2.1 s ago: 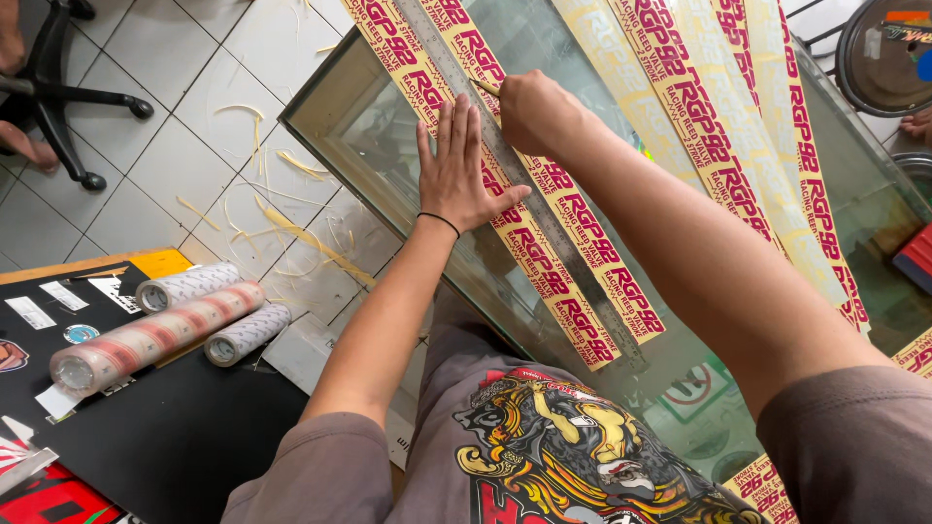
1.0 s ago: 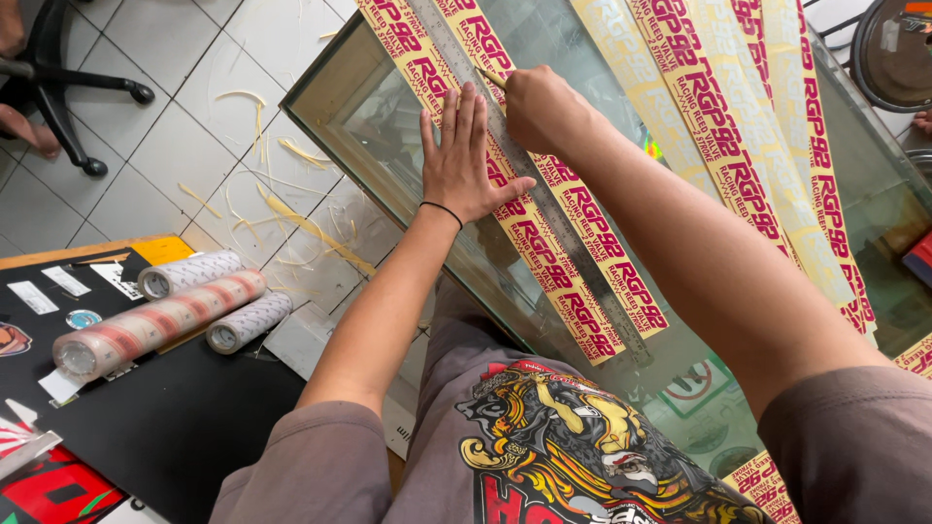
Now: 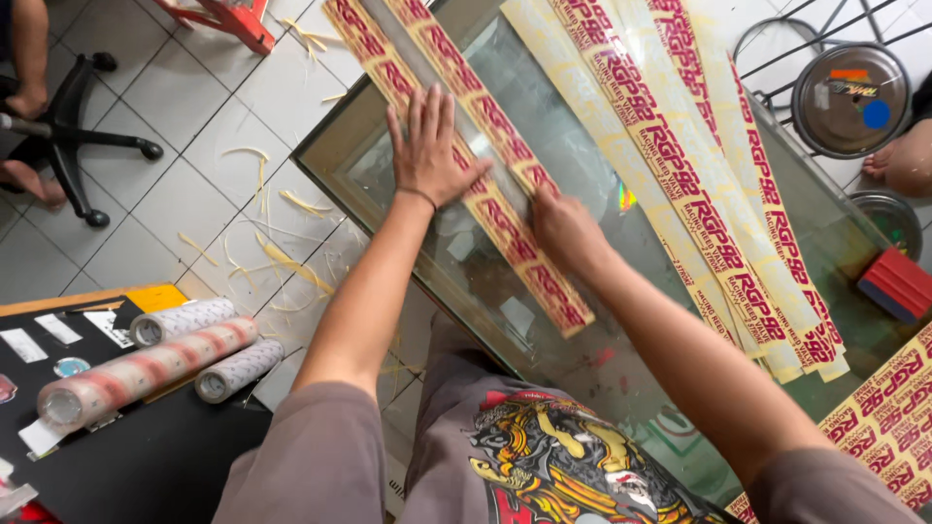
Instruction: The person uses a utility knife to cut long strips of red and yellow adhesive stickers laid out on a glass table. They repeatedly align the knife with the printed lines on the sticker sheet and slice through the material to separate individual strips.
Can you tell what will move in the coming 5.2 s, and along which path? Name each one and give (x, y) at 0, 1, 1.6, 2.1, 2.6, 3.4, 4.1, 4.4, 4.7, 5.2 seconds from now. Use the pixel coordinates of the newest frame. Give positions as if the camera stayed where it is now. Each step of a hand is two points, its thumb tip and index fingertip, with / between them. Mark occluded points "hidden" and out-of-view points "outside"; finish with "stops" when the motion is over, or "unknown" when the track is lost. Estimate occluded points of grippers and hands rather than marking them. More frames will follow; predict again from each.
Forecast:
yellow utility knife: (524, 183) (514, 155) (515, 153) (515, 158) (581, 251) (587, 249) (638, 325) (642, 279) (593, 260) (574, 275)
long steel ruler: (488, 153) (520, 184) (524, 192) (531, 203) (531, 203) (556, 242) (551, 232) (544, 245) (518, 248) (507, 239)
red and yellow sticker strip: (444, 153) (434, 146) (434, 146) (434, 146) (434, 146) (434, 146) (434, 146) (445, 153) (443, 169) (446, 176)
red and yellow sticker strip: hidden hidden hidden hidden hidden hidden hidden (508, 147) (490, 153) (483, 149)
left hand: (496, 162)/(450, 96) (550, 229)/(495, 158) (551, 228)/(495, 158) (550, 230)/(494, 160) (554, 233)/(495, 163) (598, 296)/(545, 232) (596, 294)/(547, 230) (587, 315)/(541, 253) (570, 339)/(529, 275) (551, 343)/(525, 274)
right hand: (537, 211)/(535, 195) (542, 183)/(540, 190) (541, 182)/(542, 192) (544, 186)/(542, 197) (595, 283)/(590, 268) (618, 270)/(631, 278) (651, 354)/(647, 340) (626, 301)/(646, 296) (578, 290)/(607, 284) (568, 304)/(590, 295)

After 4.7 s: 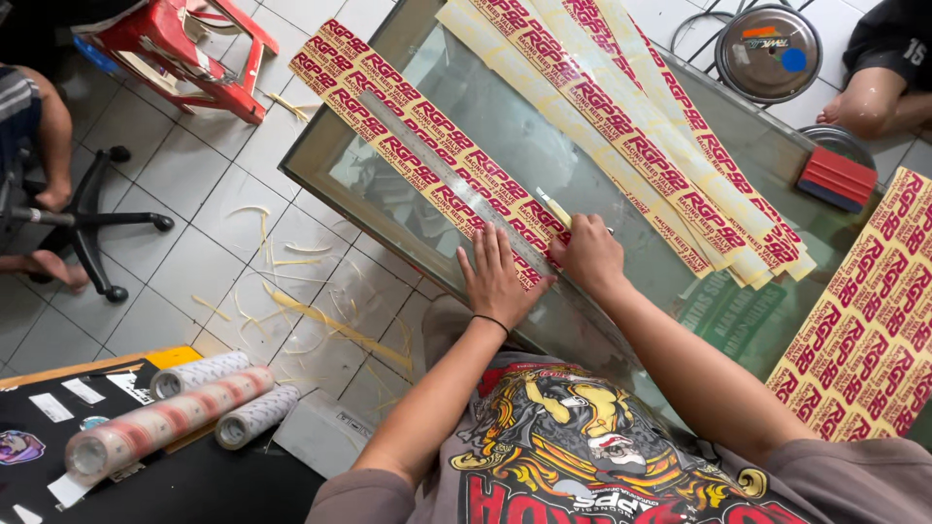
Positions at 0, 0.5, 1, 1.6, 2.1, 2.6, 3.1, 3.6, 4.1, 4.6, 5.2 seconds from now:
yellow utility knife: (558, 213) (544, 231) (551, 218) (711, 189) (569, 292) (576, 304) (577, 270) (573, 265) (566, 284) stops
long steel ruler: (488, 211) (477, 205) (461, 187) (452, 183) (476, 209) (476, 216) (486, 183) (475, 186) (468, 186) (460, 187) (457, 186)
red and yellow sticker strip: (418, 172) (419, 176) (420, 181) (413, 179) (413, 180) (415, 180) (450, 189) (474, 211) (479, 220) stops
red and yellow sticker strip: (449, 134) (446, 135) (453, 144) (601, 115) (601, 105) stops
left hand: (551, 285)/(501, 231) (532, 288)/(498, 231) (507, 272)/(496, 234) (500, 239)/(497, 221) (421, 195)/(410, 172) (451, 206)/(412, 167) (505, 241)/(472, 202) (426, 158)/(395, 130) (417, 136)/(380, 96) stops
right hand: (550, 242)/(576, 234) (544, 255)/(564, 247) (542, 248)/(567, 244) (674, 213)/(718, 186) (566, 318)/(578, 316) (581, 322)/(585, 320) (573, 288)/(575, 264) (572, 284)/(577, 260) (561, 303)/(568, 274) (554, 308)/(564, 275) (553, 304)/(563, 276)

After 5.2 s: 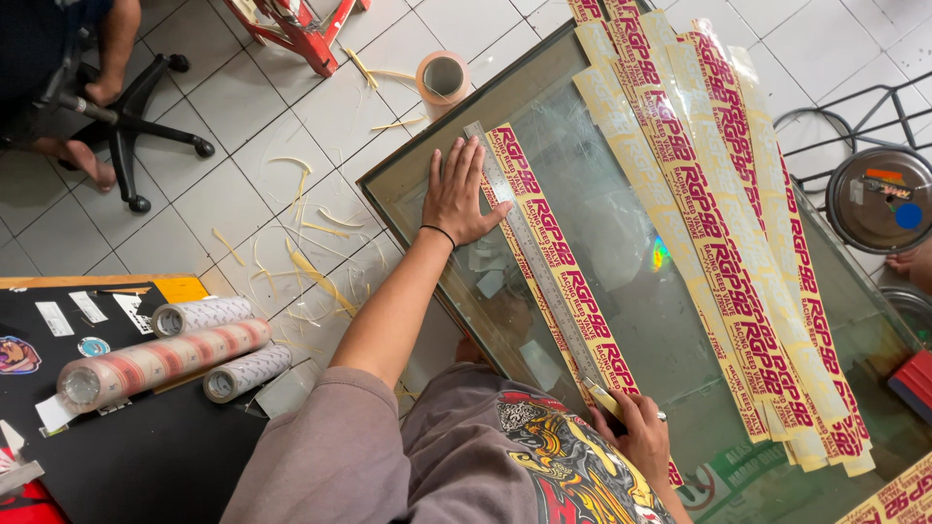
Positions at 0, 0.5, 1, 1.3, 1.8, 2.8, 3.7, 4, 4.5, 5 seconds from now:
yellow utility knife: (604, 399) (654, 366) (656, 367) (655, 366) (655, 367) (644, 332) (501, 158) (532, 221) (545, 241) (526, 168)
long steel ruler: (539, 272) (540, 279) (542, 279) (542, 281) (542, 281) (542, 281) (542, 281) (542, 281) (545, 277) (544, 240)
red and yellow sticker strip: (539, 301) (539, 301) (539, 301) (539, 301) (539, 301) (539, 301) (539, 301) (539, 301) (539, 301) (539, 255)
left hand: (510, 204)/(481, 144) (509, 202)/(480, 144) (510, 203)/(480, 144) (511, 203)/(480, 145) (511, 204)/(479, 144) (520, 223)/(479, 144) (520, 221)/(482, 150) (526, 221)/(484, 148) (552, 285)/(514, 216) (545, 233)/(508, 169)
right hand: (592, 414)/(611, 390) (601, 402)/(673, 356) (603, 401)/(673, 357) (603, 401)/(672, 357) (603, 401)/(671, 357) (634, 347)/(643, 323) (502, 210)/(508, 165) (548, 251)/(535, 222) (553, 273)/(549, 239) (541, 197)/(527, 183)

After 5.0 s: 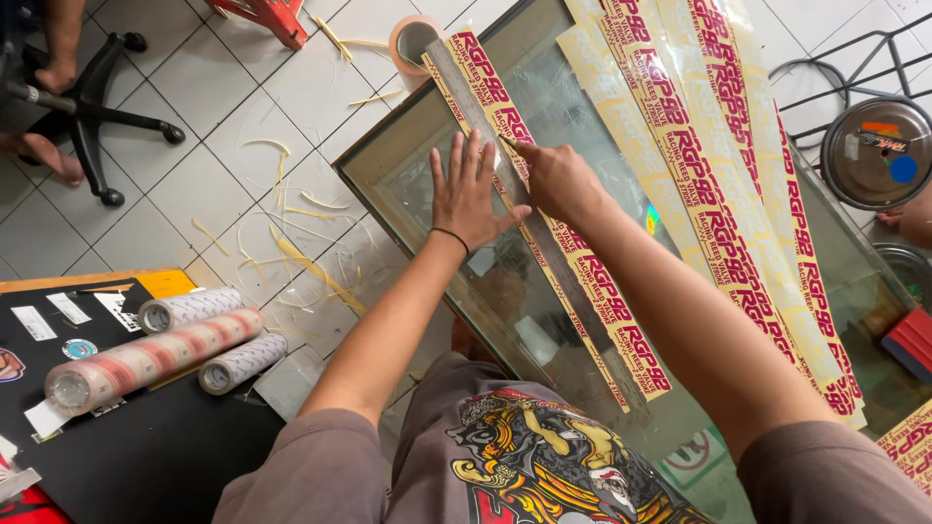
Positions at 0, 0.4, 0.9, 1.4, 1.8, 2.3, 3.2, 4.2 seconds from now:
yellow utility knife: (510, 143) (510, 140) (511, 140) (528, 185) (565, 253) (566, 243) (561, 228) (594, 298)
long steel ruler: (532, 218) (541, 231) (539, 230) (539, 230) (539, 230) (539, 230) (562, 274) (560, 266)
red and yellow sticker strip: (527, 236) (530, 221) (558, 223) stops
left hand: (533, 211)/(491, 144) (541, 223)/(501, 151) (541, 224)/(500, 151) (543, 226)/(497, 153) (544, 233)/(500, 160) (541, 227)/(496, 152) (577, 299)/(543, 226) (581, 301)/(542, 227)
right hand: (527, 172)/(512, 158) (538, 156)/(514, 145) (535, 158)/(524, 163) (544, 226)/(535, 194) (585, 289)/(573, 256) (586, 274)/(568, 245) (588, 252)/(569, 245) (607, 329)/(594, 293)

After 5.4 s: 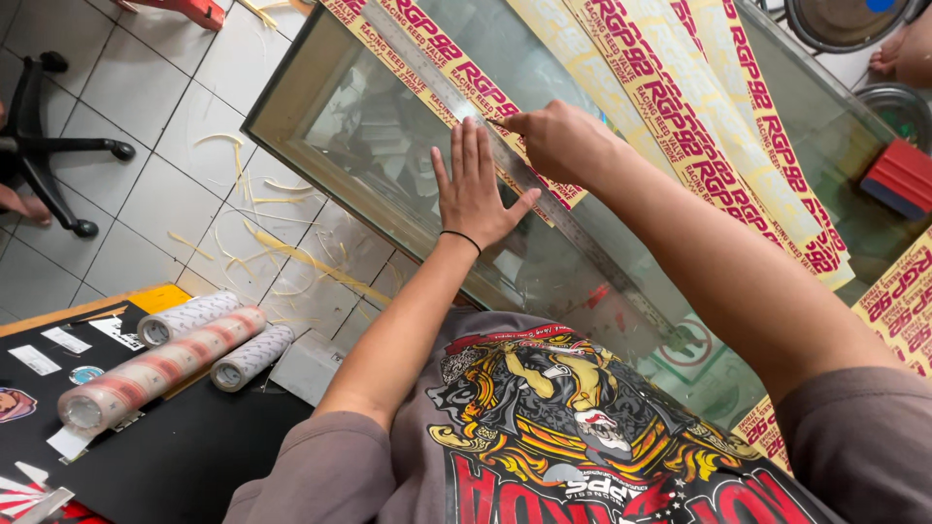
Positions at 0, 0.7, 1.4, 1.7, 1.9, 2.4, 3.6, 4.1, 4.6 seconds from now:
yellow utility knife: (498, 122) (499, 124) (497, 123) (498, 124) (504, 128) (600, 231) (585, 250) (652, 226) (536, 188)
long steel ruler: (524, 178) (526, 178) (523, 173) (523, 173) (523, 173) (523, 173) (505, 166) (554, 104) (593, 148)
red and yellow sticker strip: (408, 80) (408, 80) (408, 80) (408, 80) (408, 80) (408, 80) (408, 80) (364, 96) (365, 156)
red and yellow sticker strip: hidden hidden hidden hidden hidden (445, 54) (445, 54) (445, 54) (428, 100)
left hand: (540, 190)/(481, 126) (541, 187)/(480, 127) (542, 187)/(483, 127) (541, 188)/(483, 127) (542, 187)/(482, 126) (542, 191)/(484, 128) (522, 210)/(477, 152) (520, 176)/(467, 116) (497, 246)/(447, 182)
right hand: (540, 134)/(503, 125) (540, 135)/(508, 129) (544, 138)/(507, 129) (536, 141)/(530, 140) (532, 147)/(508, 131) (627, 264)/(606, 237) (574, 290)/(597, 279) (624, 250)/(650, 224) (515, 212)/(554, 166)

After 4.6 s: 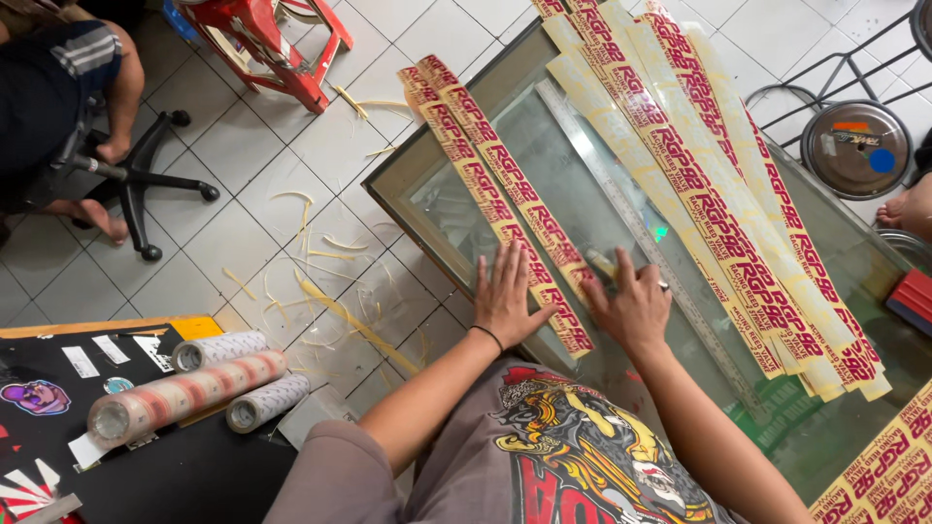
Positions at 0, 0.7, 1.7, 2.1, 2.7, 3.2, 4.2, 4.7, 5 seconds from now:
yellow utility knife: (603, 265) (586, 284) (582, 327) (715, 353) (898, 317) (891, 503) (630, 396) (708, 313) (718, 304)
long steel ruler: (647, 243) (647, 243) (647, 243) (647, 243) (647, 243) (647, 243) (647, 243) (633, 204) (637, 203)
red and yellow sticker strip: (494, 211) (477, 218) (487, 254) (595, 249) (730, 174) stops
red and yellow sticker strip: (517, 186) (508, 186) (507, 249) (618, 245) (755, 186) stops
wide red and yellow sticker sheet: (881, 473) (881, 473) (881, 473) (881, 473) (881, 473) (914, 505) (653, 300) (545, 250) (549, 248)
left hand: (562, 310)/(526, 250) (539, 312)/(514, 273) (507, 260)/(466, 232) (555, 127)/(554, 128) (669, 198)/(649, 138) (669, 251)/(657, 187) (605, 296)/(597, 262) (482, 224)/(469, 252) (504, 231)/(471, 192)
right hand: (582, 282)/(620, 249) (589, 300)/(605, 286) (564, 356)/(555, 324) (693, 371)/(689, 365) (878, 308)/outside (892, 477)/outside (646, 390)/(656, 377) (703, 327)/(723, 312) (705, 327)/(718, 322)

